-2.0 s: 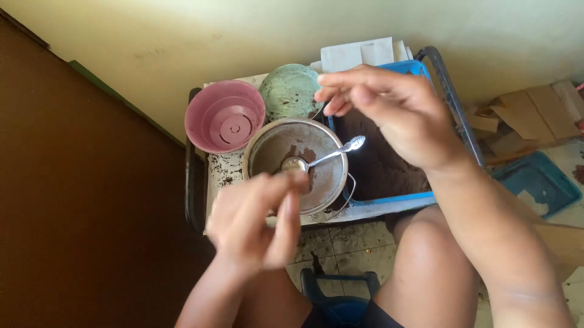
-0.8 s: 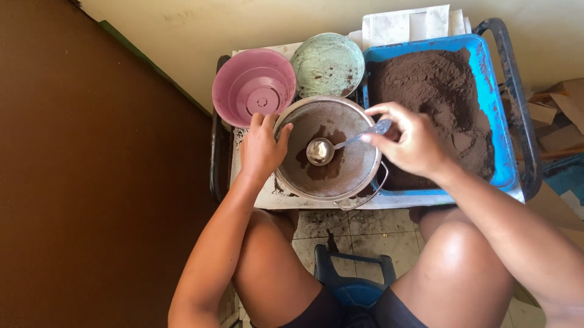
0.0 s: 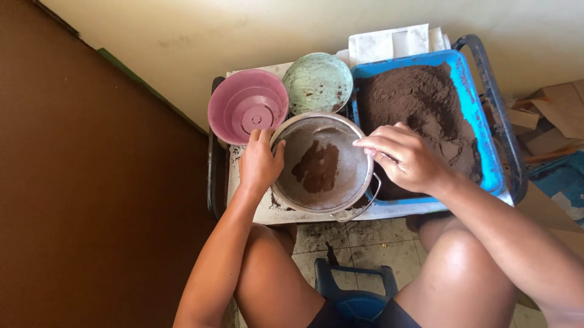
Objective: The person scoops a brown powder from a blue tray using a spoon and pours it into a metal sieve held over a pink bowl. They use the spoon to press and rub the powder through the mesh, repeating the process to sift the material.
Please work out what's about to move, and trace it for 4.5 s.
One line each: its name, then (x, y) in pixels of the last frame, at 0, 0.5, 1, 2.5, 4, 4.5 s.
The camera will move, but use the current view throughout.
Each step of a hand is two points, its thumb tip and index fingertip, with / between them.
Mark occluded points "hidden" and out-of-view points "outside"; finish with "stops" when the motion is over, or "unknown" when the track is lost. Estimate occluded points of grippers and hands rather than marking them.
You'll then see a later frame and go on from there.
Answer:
metal spoon: (347, 136) (348, 141) (346, 145) (340, 131) (334, 135) (325, 175)
right hand: (365, 151)/(355, 147) (365, 152)/(356, 152) (361, 154)/(351, 152) (364, 145)/(354, 141) (352, 149)/(341, 145) (343, 186)/(335, 187)

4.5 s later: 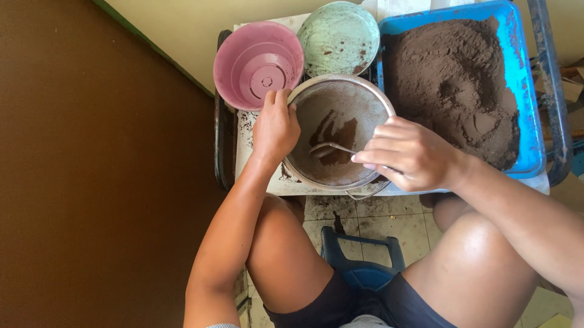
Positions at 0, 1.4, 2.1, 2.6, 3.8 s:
metal spoon: (345, 149) (347, 138) (358, 108) (362, 111) (346, 125)
left hand: (291, 107)/(288, 95) (304, 111)/(288, 94) (304, 110)/(287, 93) (292, 110)/(278, 98) (289, 102)/(282, 88)
right hand: (364, 161)/(355, 163) (370, 147)/(358, 146) (383, 122)/(370, 119) (381, 126)/(371, 122) (365, 134)/(359, 135)

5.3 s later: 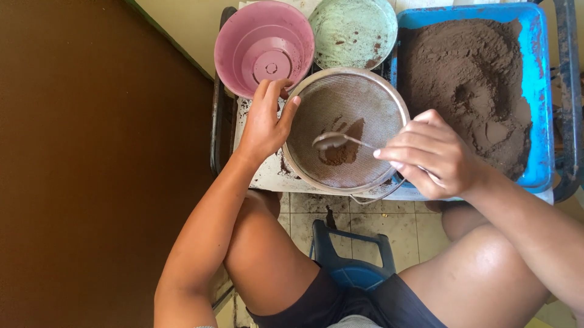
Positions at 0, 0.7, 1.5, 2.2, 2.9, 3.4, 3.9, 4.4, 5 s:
metal spoon: (360, 143) (370, 124) (372, 144) (375, 111) (370, 130) (366, 147) (372, 129) (374, 128) (359, 120)
right hand: (392, 160)/(378, 163) (392, 139)/(383, 136) (397, 158)/(388, 161) (404, 151)/(387, 135) (392, 160)/(379, 149) (397, 171)/(382, 166) (390, 153)/(382, 146) (399, 139)/(393, 139) (386, 140)/(379, 141)

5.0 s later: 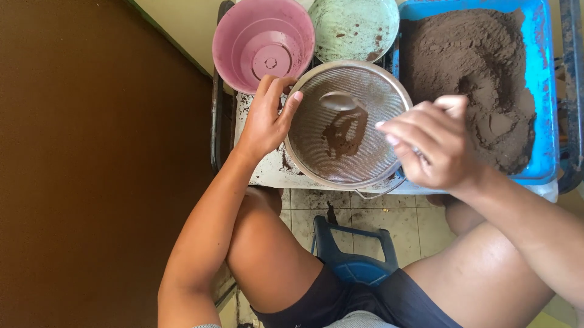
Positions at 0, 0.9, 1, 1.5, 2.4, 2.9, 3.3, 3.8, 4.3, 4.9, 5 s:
metal spoon: (363, 113) (386, 127) (366, 132) (393, 118) (364, 135) (384, 130) (392, 131) (379, 118) (442, 110) (422, 103) (420, 94)
left hand: (299, 93)/(296, 82) (295, 92)/(292, 76) (297, 93)/(291, 75) (298, 94)/(292, 76) (296, 95)/(290, 75) (293, 98)/(289, 78) (296, 101)/(289, 79) (294, 105)/(286, 81) (286, 109)/(279, 88) (305, 122)/(295, 93) (310, 118)/(304, 87)
right hand: (391, 133)/(383, 135) (390, 154)/(391, 154) (387, 150)/(382, 148) (405, 145)/(404, 145) (386, 146)/(379, 147) (393, 145)/(391, 151) (409, 146)/(401, 146) (392, 138)/(386, 134) (467, 120)/(452, 122) (457, 107)/(437, 104) (455, 102)/(436, 106)

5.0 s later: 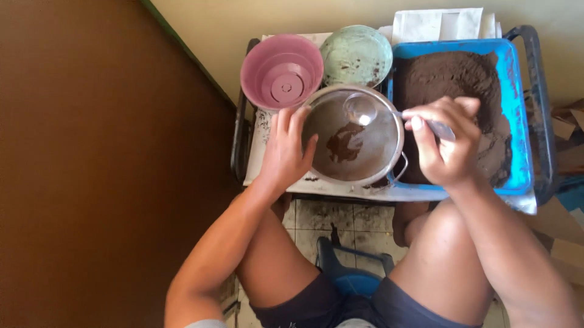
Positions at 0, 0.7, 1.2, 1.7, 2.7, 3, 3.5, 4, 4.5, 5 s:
metal spoon: (392, 113) (388, 125) (390, 139) (387, 161) (383, 166) (372, 167) (394, 177) (397, 149) (385, 116) (405, 113)
left hand: (313, 135)/(309, 110) (314, 123)/(312, 100) (287, 121)/(273, 99) (263, 228)/(231, 228) (301, 222)/(282, 205) (280, 193)/(263, 177) (297, 182)/(284, 164) (310, 155)/(283, 139) (315, 145)/(282, 126) (298, 131)/(267, 115)
right hand: (416, 117)/(405, 122) (398, 132)/(393, 136) (397, 152)/(393, 148) (392, 176)/(391, 175) (391, 185)/(386, 182) (384, 188)/(376, 186) (404, 210)/(393, 201) (409, 170)/(400, 166) (400, 134)/(393, 126) (433, 116)/(420, 112)

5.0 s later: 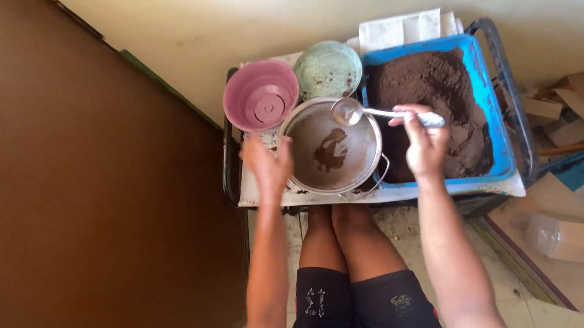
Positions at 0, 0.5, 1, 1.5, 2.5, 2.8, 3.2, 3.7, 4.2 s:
metal spoon: (381, 113) (361, 137) (348, 132) (357, 122) (347, 144) (353, 139) (345, 149) (350, 161) (330, 151)
left hand: (285, 142)/(253, 131) (241, 157)/(221, 151) (244, 162)/(220, 153) (243, 159)/(218, 151) (285, 154)/(279, 132) (283, 155)/(279, 131) (283, 153)/(281, 127) (291, 150)/(280, 134) (287, 152)/(265, 132)
right hand: (409, 113)/(395, 110) (387, 132)/(376, 131) (370, 128)/(360, 130) (377, 118)/(367, 118) (365, 163)/(355, 163) (371, 159)/(366, 156) (361, 177)/(354, 171) (371, 203)/(364, 198) (349, 182)/(342, 176)

